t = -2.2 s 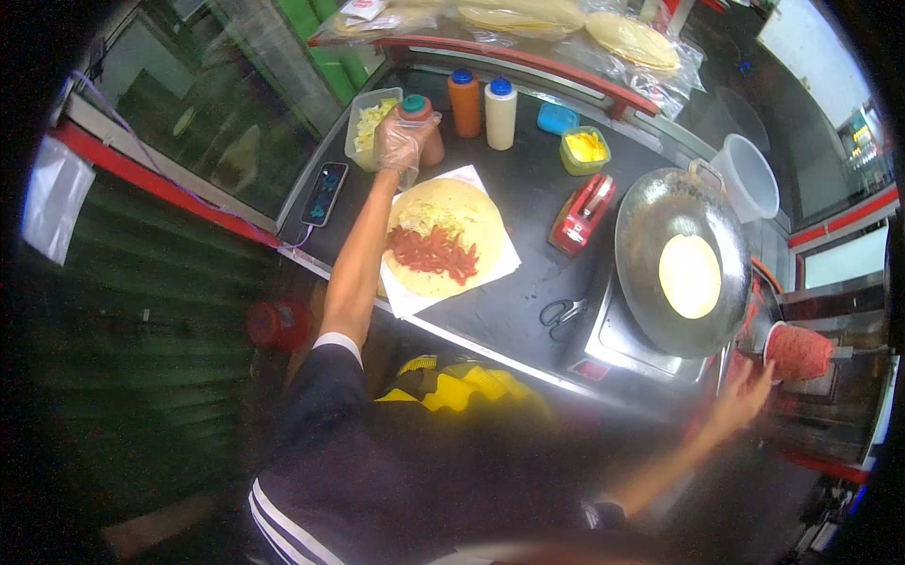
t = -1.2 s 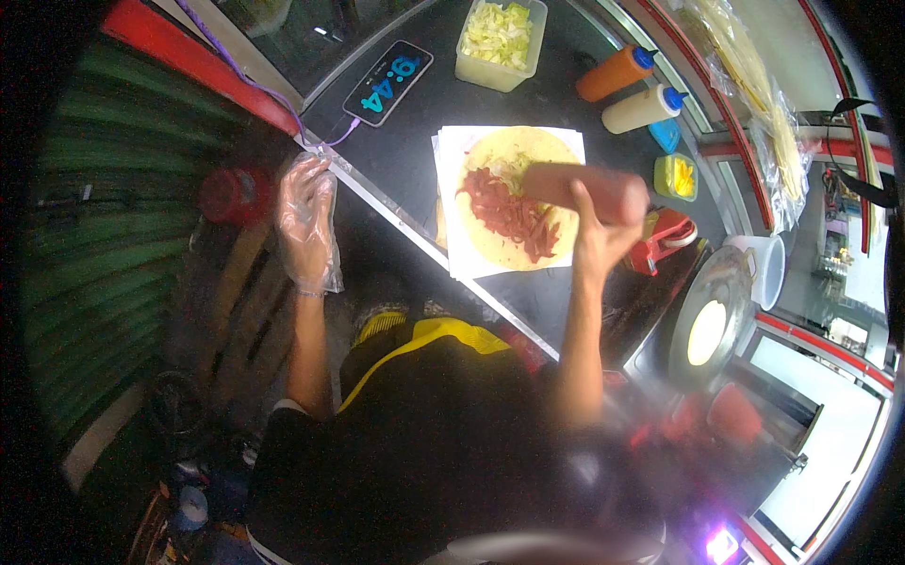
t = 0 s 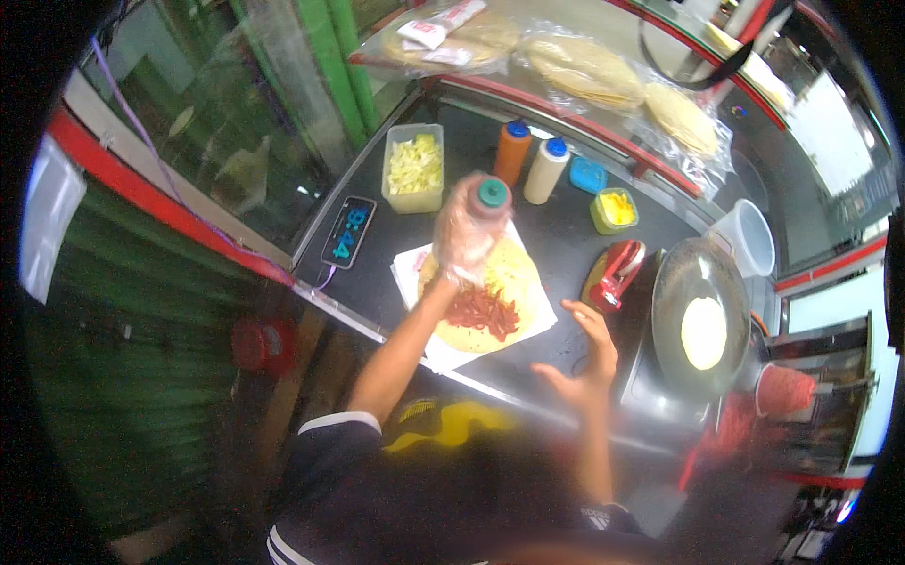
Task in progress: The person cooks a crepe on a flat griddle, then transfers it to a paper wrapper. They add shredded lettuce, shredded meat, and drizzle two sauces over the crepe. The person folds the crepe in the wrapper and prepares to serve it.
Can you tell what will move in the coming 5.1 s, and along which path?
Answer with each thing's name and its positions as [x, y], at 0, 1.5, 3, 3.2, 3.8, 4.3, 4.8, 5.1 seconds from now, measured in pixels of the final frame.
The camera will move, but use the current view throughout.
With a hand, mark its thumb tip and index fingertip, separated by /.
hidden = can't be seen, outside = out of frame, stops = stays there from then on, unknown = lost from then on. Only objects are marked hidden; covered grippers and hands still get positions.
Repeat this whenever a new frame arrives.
red sauce bottle with green cap: [484, 212] [479, 180] stops
white mayonnaise bottle with blue cap: [546, 169] [596, 295] [589, 263] [588, 251] [552, 246] [536, 222] [493, 254] [518, 227]
left hand: [508, 216]/[483, 184] [375, 290]/[363, 270] [390, 286]/[387, 278] stops
right hand: [523, 366]/[572, 311] [562, 291]/[608, 261] [570, 250]/[594, 235] [563, 244]/[588, 230] [536, 233]/[561, 216] [516, 215]/[541, 199] [477, 236]/[494, 213] [509, 218]/[528, 207]

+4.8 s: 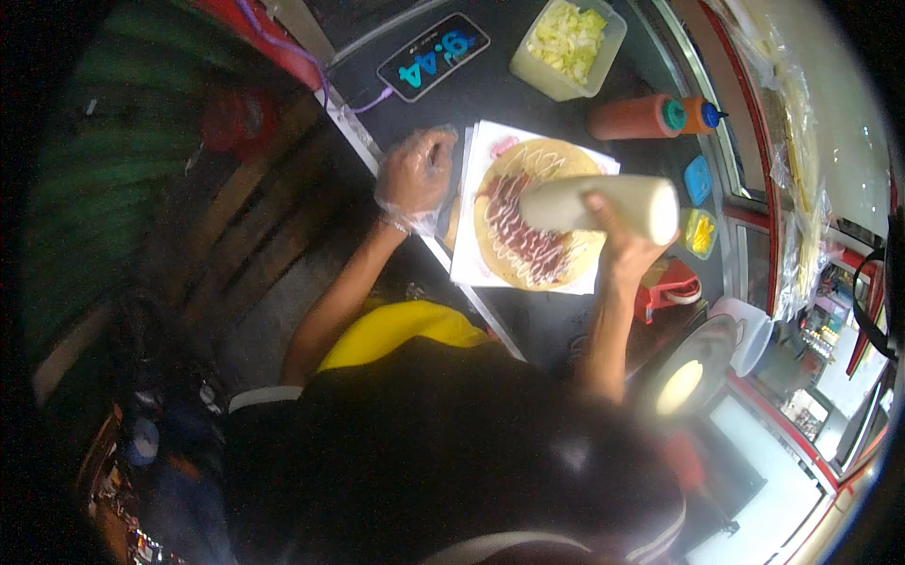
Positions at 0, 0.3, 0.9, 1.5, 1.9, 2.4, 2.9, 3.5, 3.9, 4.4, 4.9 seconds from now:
white mayonnaise bottle with blue cap: [600, 206] [649, 210] [572, 320] [678, 227] [685, 232] stops
orange sauce bottle with blue cap: [699, 116] [699, 116] [699, 116] [699, 116] [681, 105] [660, 316] [623, 312] [646, 346] [658, 352] [680, 336] [661, 298]
left hand: [446, 147]/[449, 138] [444, 146]/[447, 139] [557, 263]/[563, 295] [685, 244]/[695, 205] [703, 109]/[692, 68] [587, 305]/[638, 256] [440, 140]/[444, 128] [443, 144]/[446, 137] [442, 144]/[444, 138] [444, 146]/[448, 141] [445, 150]/[450, 146]
right hand: [606, 183]/[636, 173] [655, 201]/[672, 200] [564, 332]/[586, 300] [573, 356]/[610, 355] [578, 352]/[611, 348] [703, 338]/[693, 294] [610, 306]/[649, 309] [663, 342]/[680, 348] [667, 348]/[696, 350] [689, 338]/[714, 339] [690, 289]/[711, 293]

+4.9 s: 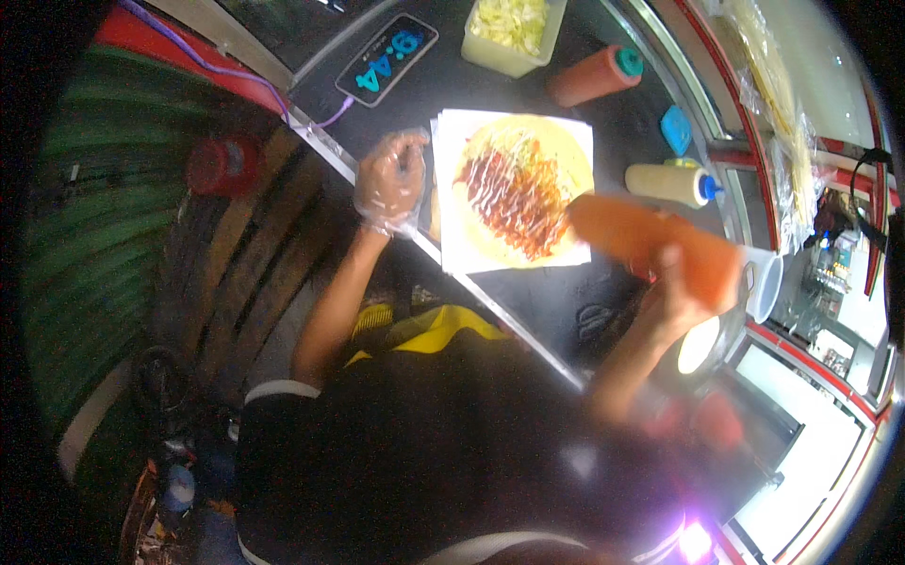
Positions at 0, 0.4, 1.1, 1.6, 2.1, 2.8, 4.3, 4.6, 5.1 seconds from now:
orange sauce bottle with blue cap: [653, 246] [641, 205] [665, 242] [684, 300] [613, 216] [624, 111] stops
metal tongs: [670, 409] [670, 409] [670, 409] [670, 409] [670, 409] [674, 384] [695, 384] [693, 407] [662, 397]
left hand: [415, 147]/[420, 141] [417, 149]/[423, 143] [414, 147]/[418, 141] [410, 141]/[412, 134] [635, 218]/[628, 198] [695, 195]/[704, 174] [629, 219]/[622, 203] [585, 207]/[580, 200] [604, 217]/[590, 204]
right hand: [682, 231]/[705, 233] [657, 192]/[690, 184] [682, 238]/[699, 239] [700, 295]/[721, 300] [585, 331]/[611, 322] [656, 397]/[670, 394] [681, 409]/[697, 398] [676, 423]/[683, 418] [663, 409]/[671, 405]

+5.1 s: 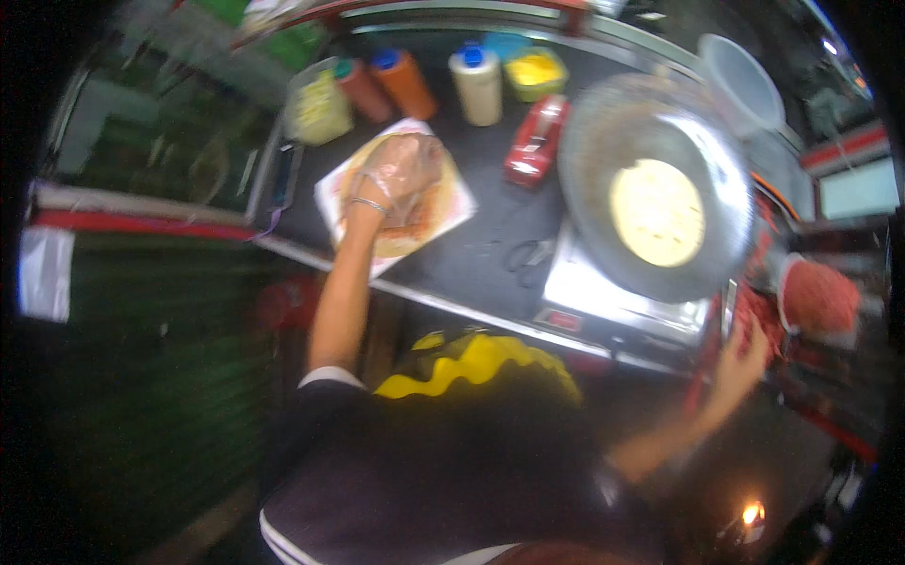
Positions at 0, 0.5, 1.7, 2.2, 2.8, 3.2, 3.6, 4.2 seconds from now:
large crepe with meat and lettuce: [396, 196] [396, 196] [403, 208] [410, 211] [403, 206] [421, 211] [429, 214] [418, 213]
white paper wrapper: [396, 198] [396, 198] [402, 212] [409, 214] [404, 208] [405, 208] [405, 207] [419, 214]
metal tongs: [730, 311] hidden [728, 329] stops
left hand: [436, 160]/[429, 162] [326, 189]/[328, 185] [346, 204]/[346, 202] [348, 193]/[342, 186] [354, 199]/[353, 200] [359, 198]/[362, 198] [368, 203]/[373, 207] [367, 216]/[371, 214]
right hand: [740, 325]/[752, 314] [674, 296]/[687, 281] [490, 223]/[497, 225] [503, 231]/[515, 230] [496, 222]/[506, 221] [496, 223]/[505, 222] [497, 224]/[506, 224] [510, 229]/[519, 227]

